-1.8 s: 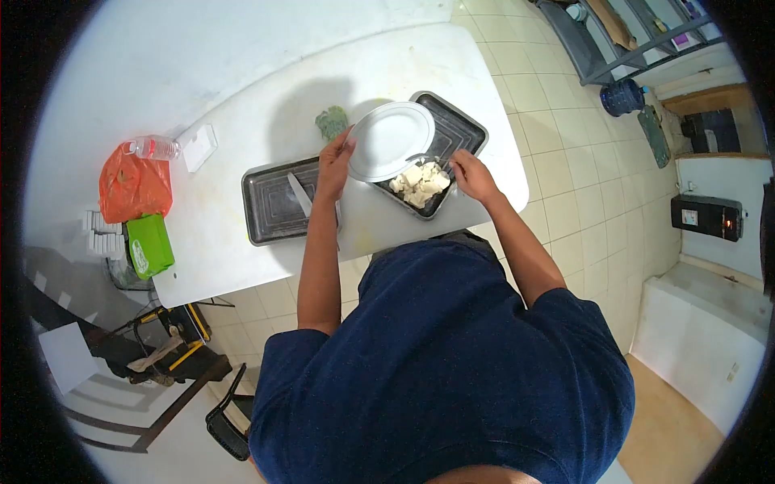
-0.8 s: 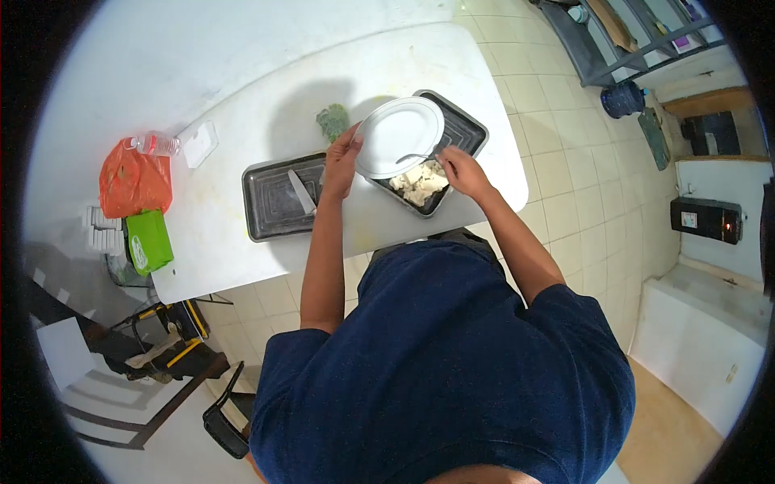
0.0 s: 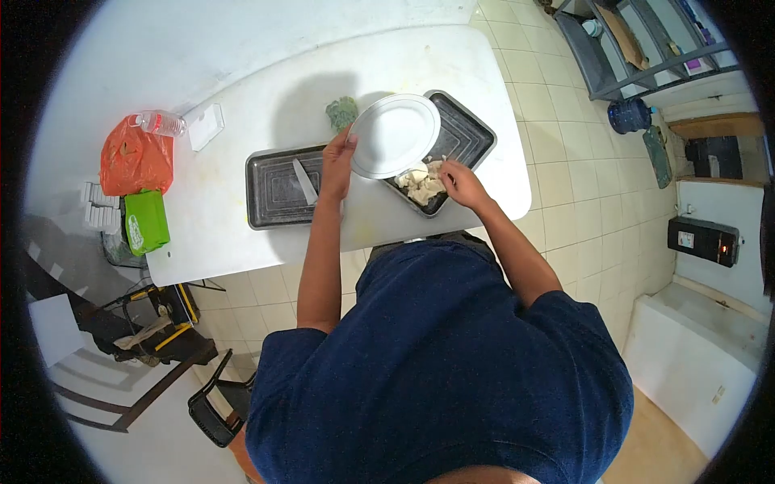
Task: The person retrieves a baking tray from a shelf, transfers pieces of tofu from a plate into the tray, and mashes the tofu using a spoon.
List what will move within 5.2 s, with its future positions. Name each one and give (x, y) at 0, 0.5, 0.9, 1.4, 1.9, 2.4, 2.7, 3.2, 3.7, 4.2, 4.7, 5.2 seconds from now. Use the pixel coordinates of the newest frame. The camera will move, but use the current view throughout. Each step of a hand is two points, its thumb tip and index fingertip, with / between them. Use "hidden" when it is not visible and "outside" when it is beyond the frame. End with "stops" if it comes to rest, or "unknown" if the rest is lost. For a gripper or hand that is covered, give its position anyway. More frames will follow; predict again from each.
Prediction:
white round plate: (394, 136) (365, 171) (368, 198) (383, 178) (379, 173) (374, 175) (378, 175) (372, 171) (392, 168) (391, 167) (381, 173) (373, 176)
metal spoon: (426, 173) (456, 174) (452, 169) (438, 157) (450, 179) (435, 170) (431, 151) (450, 170) (441, 174) (448, 172) stops
left hand: (355, 138)/(357, 124) (330, 188)/(328, 180) (340, 220)/(341, 210) (350, 198)/(352, 188) (347, 194)/(349, 183) (345, 197)/(346, 187) (346, 193)/(347, 182) (340, 191)/(341, 180) (367, 178)/(363, 167) (366, 176)/(362, 164) (356, 184)/(352, 171) (348, 186)/(346, 174)
right hand: (444, 175)/(444, 175) (465, 182)/(465, 182) (463, 182)/(462, 183) (454, 164)/(455, 163) (465, 189)/(468, 189) (456, 177)/(459, 176) (450, 154)/(452, 153) (463, 178)/(463, 177) (460, 179)/(459, 178) (464, 174)/(466, 172) (452, 179)/(473, 176) (445, 184)/(473, 176)

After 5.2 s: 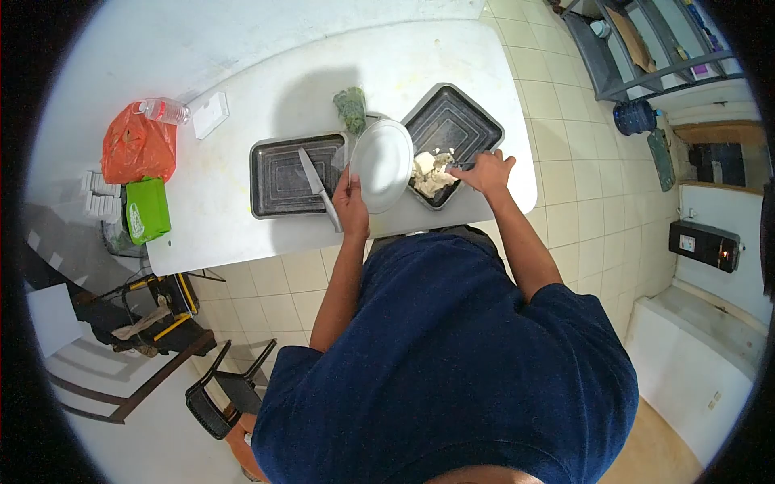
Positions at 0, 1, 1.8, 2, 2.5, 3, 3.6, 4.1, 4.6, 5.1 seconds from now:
white round plate: (381, 166) (372, 170) (357, 180) (360, 189) (380, 189) (380, 189) (380, 189) (360, 188) stops
metal spoon: (459, 167) (454, 165) (453, 167) (457, 165) (481, 153) (510, 146) (501, 155) (481, 159) (454, 178) (440, 182)
deep dark baking tray: (443, 145) (442, 145) (441, 145) (441, 144) (444, 143) (469, 136) (463, 140) (447, 145) stops
white tofu pieces: (432, 173) (428, 172) (427, 172) (427, 171) (439, 170) (462, 163) (456, 165) (438, 171) stops
left hand: (356, 175)/(353, 163) (345, 180)/(343, 169) (327, 196)/(323, 186) (326, 207)/(326, 197) (349, 210)/(352, 200) (352, 211)/(355, 200) (353, 208)/(353, 199) (334, 209)/(332, 200) (347, 213)/(328, 211) (420, 198)/(414, 195)
right hand: (453, 176)/(480, 170) (446, 177)/(479, 169) (450, 187)/(474, 172) (453, 181)/(472, 175) (465, 176)/(475, 175) (495, 168)/(504, 170) (488, 173)/(497, 177) (468, 178)/(480, 182) (467, 186)/(468, 185) (459, 193)/(459, 189)

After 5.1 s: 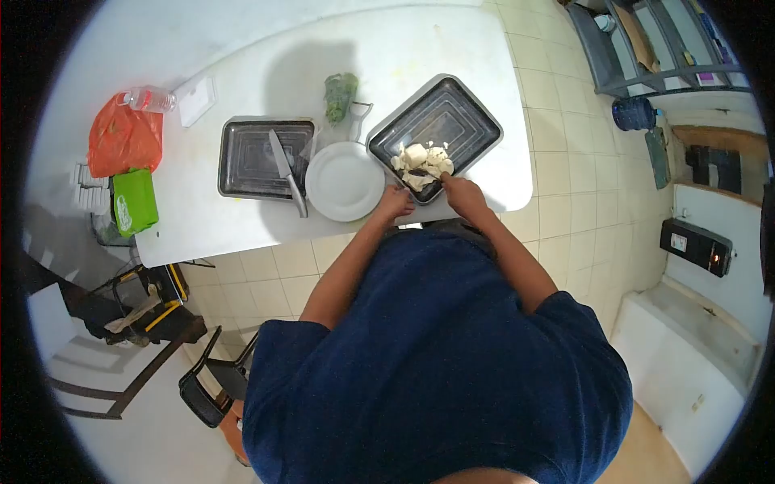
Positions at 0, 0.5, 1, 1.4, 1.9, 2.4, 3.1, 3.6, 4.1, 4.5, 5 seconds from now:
metal spoon: (429, 174) (429, 166) (439, 176) (439, 177) (435, 182) (421, 185) (425, 184) (424, 194) stops
deep dark baking tray: (435, 138) (435, 137) (439, 137) (439, 136) (425, 138) (422, 140) stops
left hand: (408, 189)/(402, 185) (410, 187)/(401, 179) (378, 148)/(372, 138) (378, 147)/(375, 133) (361, 159)/(362, 147) (357, 161)/(360, 147) (355, 161)/(358, 145) (355, 164)/(353, 153) (355, 164)/(353, 153) (356, 166)/(354, 155) (368, 175)/(354, 162)

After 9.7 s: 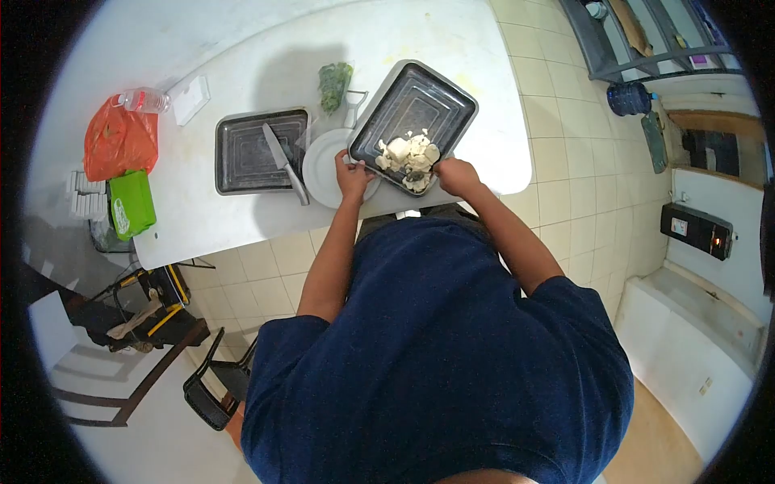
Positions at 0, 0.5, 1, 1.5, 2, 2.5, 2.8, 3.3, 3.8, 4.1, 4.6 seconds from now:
left hand: (365, 163)/(350, 151) (364, 162)/(351, 150) (363, 162)/(352, 152) (364, 162)/(352, 153) (364, 162)/(352, 153) (364, 162)/(352, 152) (364, 162)/(352, 152) (364, 161)/(352, 152) (364, 159)/(353, 157) (385, 184)/(381, 186) (400, 186)/(399, 186)
right hand: (446, 177)/(441, 175) (446, 179)/(442, 178) (445, 183)/(440, 181) (442, 180)/(440, 179) (440, 175)/(436, 174) (447, 173)/(442, 170) (449, 181)/(446, 181) (445, 183)/(442, 181) (440, 179)/(443, 180) (437, 191)/(438, 185) (441, 193)/(438, 186)

